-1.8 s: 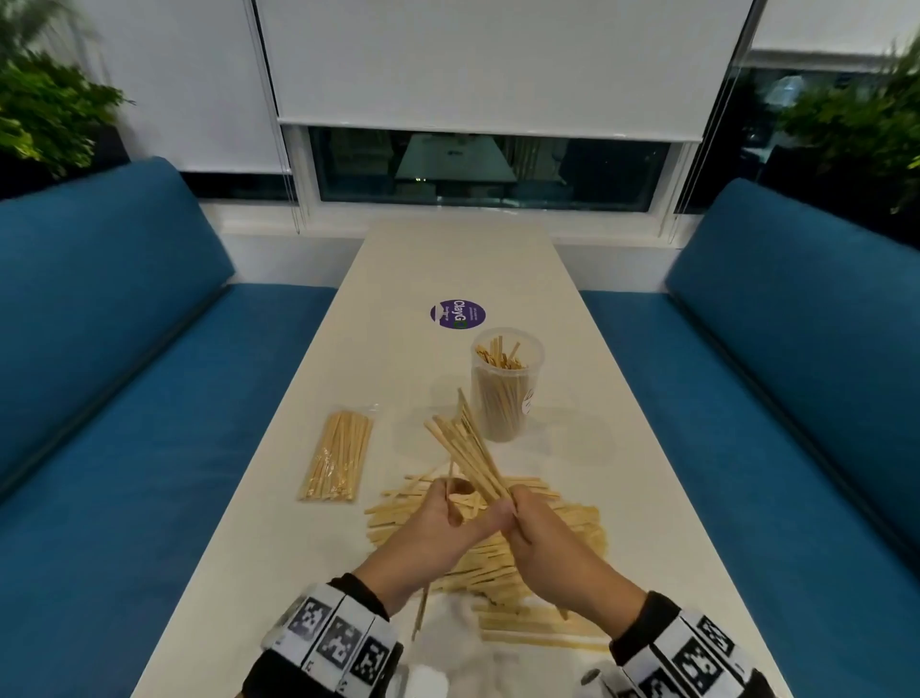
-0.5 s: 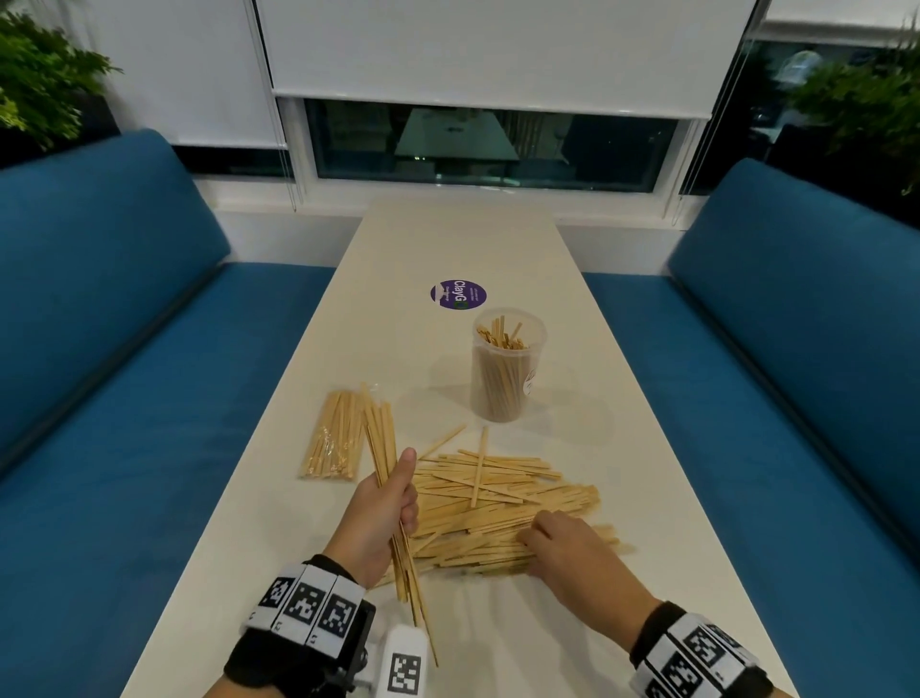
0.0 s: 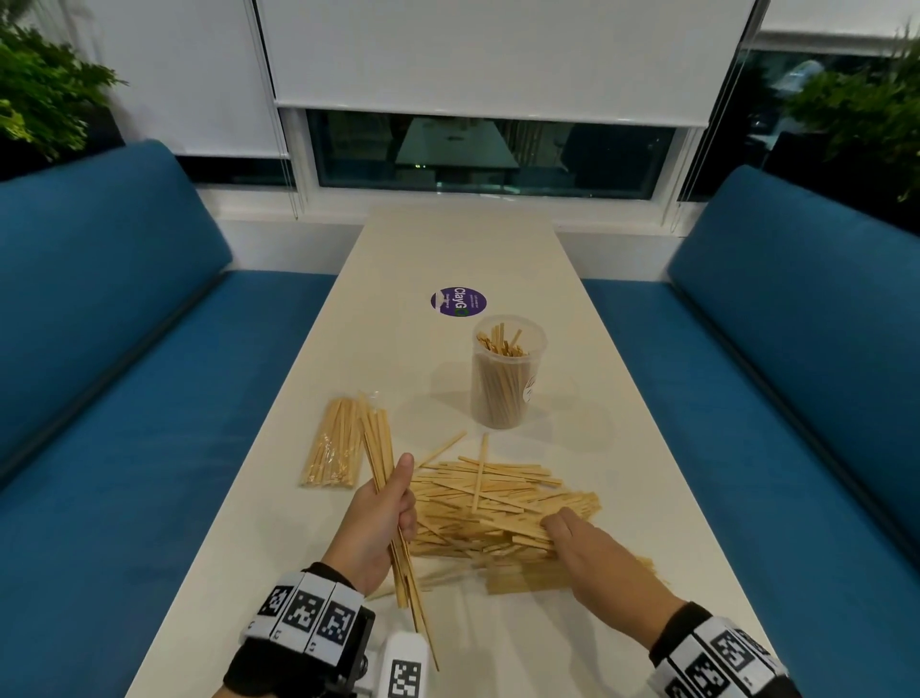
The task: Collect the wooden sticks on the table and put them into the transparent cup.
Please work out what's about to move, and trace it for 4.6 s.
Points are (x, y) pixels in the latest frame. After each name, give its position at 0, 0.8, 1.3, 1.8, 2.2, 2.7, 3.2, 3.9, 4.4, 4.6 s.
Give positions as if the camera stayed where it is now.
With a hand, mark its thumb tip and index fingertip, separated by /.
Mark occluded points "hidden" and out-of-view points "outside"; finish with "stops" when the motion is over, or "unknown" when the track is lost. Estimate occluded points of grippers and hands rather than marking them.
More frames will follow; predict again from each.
bundle of wooden sticks: (392, 514) (471, 456) (464, 440) (436, 414) (435, 410) (455, 397) (473, 388) (566, 383) (501, 431) (500, 432)
left hand: (411, 453)/(403, 490) (516, 446)/(507, 442) (496, 425)/(491, 447) (457, 387)/(468, 422) (455, 382)/(463, 410) (485, 370)/(484, 389) (512, 396)/(509, 393) (504, 431)/(548, 456) (478, 447)/(512, 444) (484, 438)/(520, 436)
right hand: (572, 557)/(539, 532) (488, 481)/(476, 480) (477, 468)/(465, 460) (458, 475)/(466, 481) (461, 464)/(463, 478) (500, 439)/(468, 457) (509, 396)/(454, 409) (529, 351)/(525, 393) (446, 411)/(463, 410) (445, 415)/(468, 421)

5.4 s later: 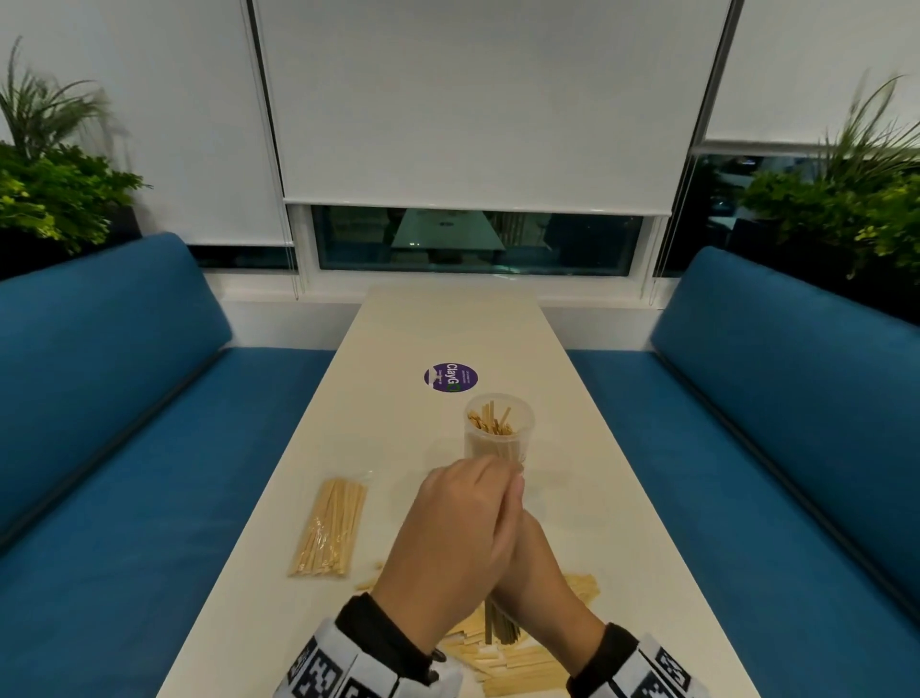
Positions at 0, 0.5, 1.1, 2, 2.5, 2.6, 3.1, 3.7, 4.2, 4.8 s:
bundle of wooden sticks: (500, 547) (505, 510) (505, 494) (494, 519) (514, 485) (531, 439) (528, 387) (531, 387) hidden hidden
left hand: (528, 486)/(536, 474) (529, 590)/(524, 551) (388, 488)/(466, 507) (495, 579)/(502, 513) (523, 533)/(503, 511) (521, 511)/(489, 466) (532, 465)/(458, 415) (528, 465)/(476, 420) (515, 474)/(499, 445) (470, 506)/(446, 480)
right hand: (456, 510)/(462, 540) (459, 468)/(463, 484) (479, 452)/(483, 469) (444, 513)/(464, 540) (500, 451)/(509, 465) (529, 405)/(541, 424) (521, 366)/(530, 378) (520, 363)/(528, 371) (475, 404)/(480, 356) (528, 468)/(520, 455)

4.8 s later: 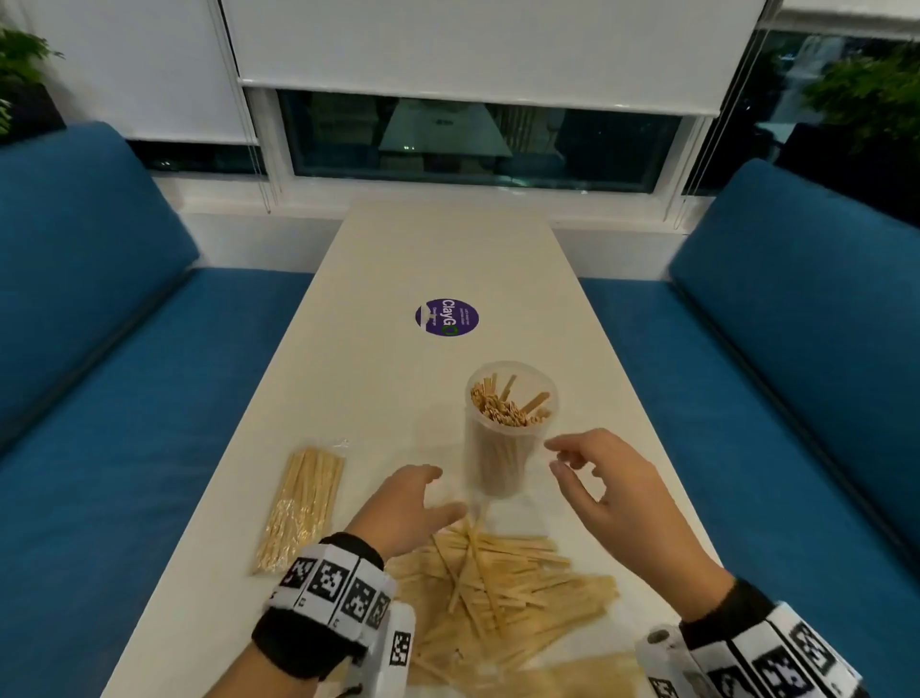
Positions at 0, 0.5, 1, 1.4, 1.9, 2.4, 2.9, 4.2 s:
bundle of wooden sticks: hidden hidden (441, 656) (463, 657) (474, 656) (467, 597) (469, 530) (525, 519)
left hand: (469, 499)/(440, 458) outside/(424, 643) (432, 674)/(434, 612) (419, 657)/(433, 630) (412, 666)/(433, 631) (422, 632)/(421, 635) (422, 606)/(421, 615) (516, 603)/(485, 544)
right hand: (548, 467)/(538, 449) outside/(553, 650) outside outside outside outside (547, 601)/(560, 624) (497, 488)/(485, 564)

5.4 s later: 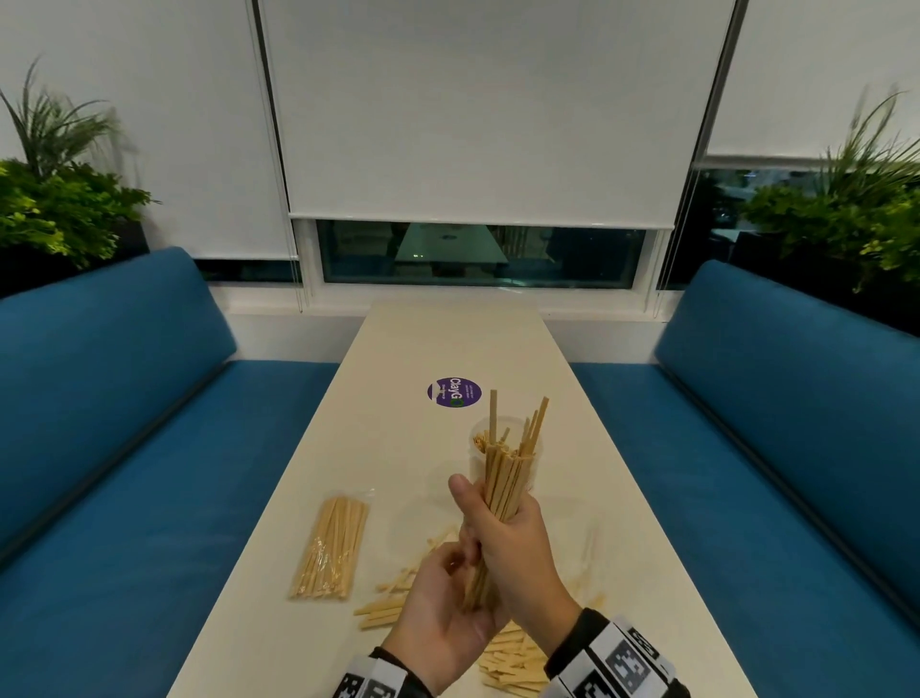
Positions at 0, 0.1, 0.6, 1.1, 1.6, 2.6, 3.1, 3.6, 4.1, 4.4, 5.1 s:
bundle of wooden sticks: (497, 511) (497, 515) (479, 569) (439, 558) (410, 611) (370, 662) (371, 662) (386, 665) (390, 663) (402, 665) (452, 605)
small handful of wooden sticks: hidden hidden hidden hidden hidden (553, 675) (560, 682) (557, 689) (557, 693) (555, 661) hidden
left hand: (478, 545)/(500, 547) (469, 546)/(484, 561) (490, 471)/(503, 439) (480, 520)/(477, 533) (388, 547)/(392, 573) (355, 577)/(355, 608) (360, 577)/(360, 608) (379, 581)/(378, 613) (381, 583)/(382, 614) (393, 577)/(396, 613) (485, 552)/(481, 542)
right hand: (450, 484)/(470, 508) (456, 484)/(471, 518) (425, 563)/(440, 584) (411, 563)/(431, 536) (419, 652)/(432, 551) (553, 677)/(579, 641) (558, 693)/(551, 658) outside/(554, 671) outside (548, 678)/(545, 680) (456, 589)/(440, 537)

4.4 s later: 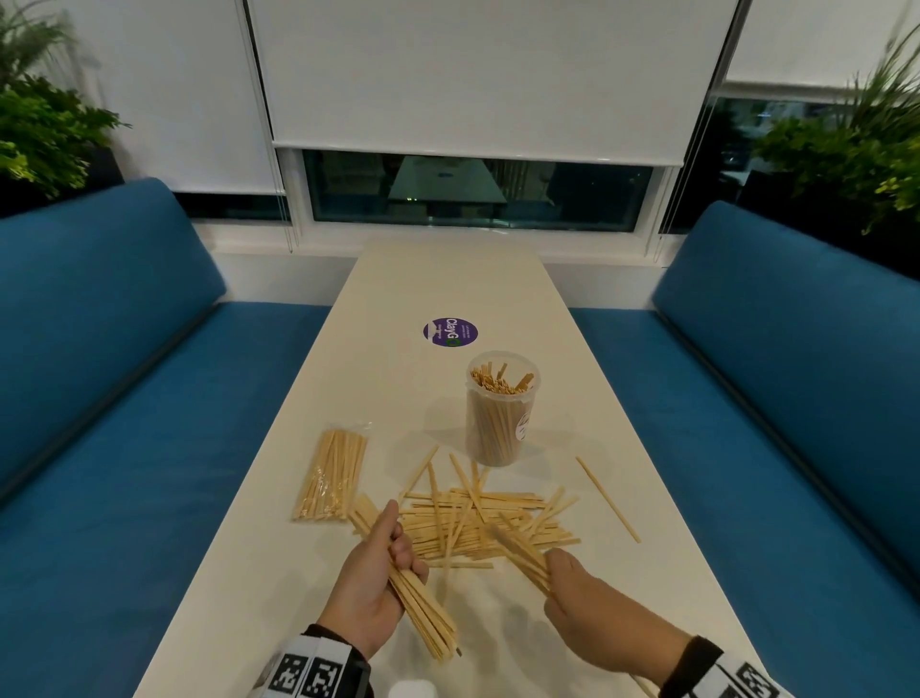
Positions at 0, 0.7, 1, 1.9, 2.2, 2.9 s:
bundle of wooden sticks: (402, 576) (451, 522) (445, 504) (425, 464) (451, 453) (455, 448)
left hand: (393, 499)/(396, 530) (484, 472)/(479, 466) (461, 459)/(462, 453) (423, 409)/(442, 439) (464, 403)/(473, 441) (483, 422)/(481, 427)
right hand: (540, 587)/(537, 589) (455, 507)/(438, 460) (440, 502)/(430, 449) (496, 456)/(482, 467) (481, 459)/(452, 468) (482, 451)/(442, 461)

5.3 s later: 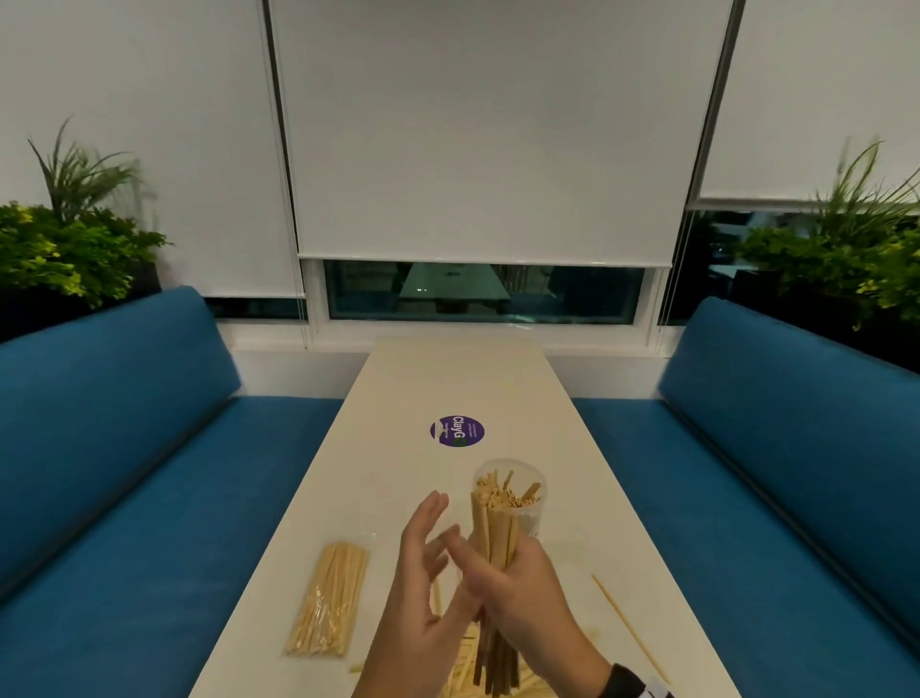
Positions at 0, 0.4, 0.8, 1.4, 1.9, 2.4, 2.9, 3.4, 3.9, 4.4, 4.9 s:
bundle of wooden sticks: hidden hidden (500, 581) (504, 582) (500, 593) (507, 588) (517, 598) (514, 556) (539, 439) (517, 479) hidden

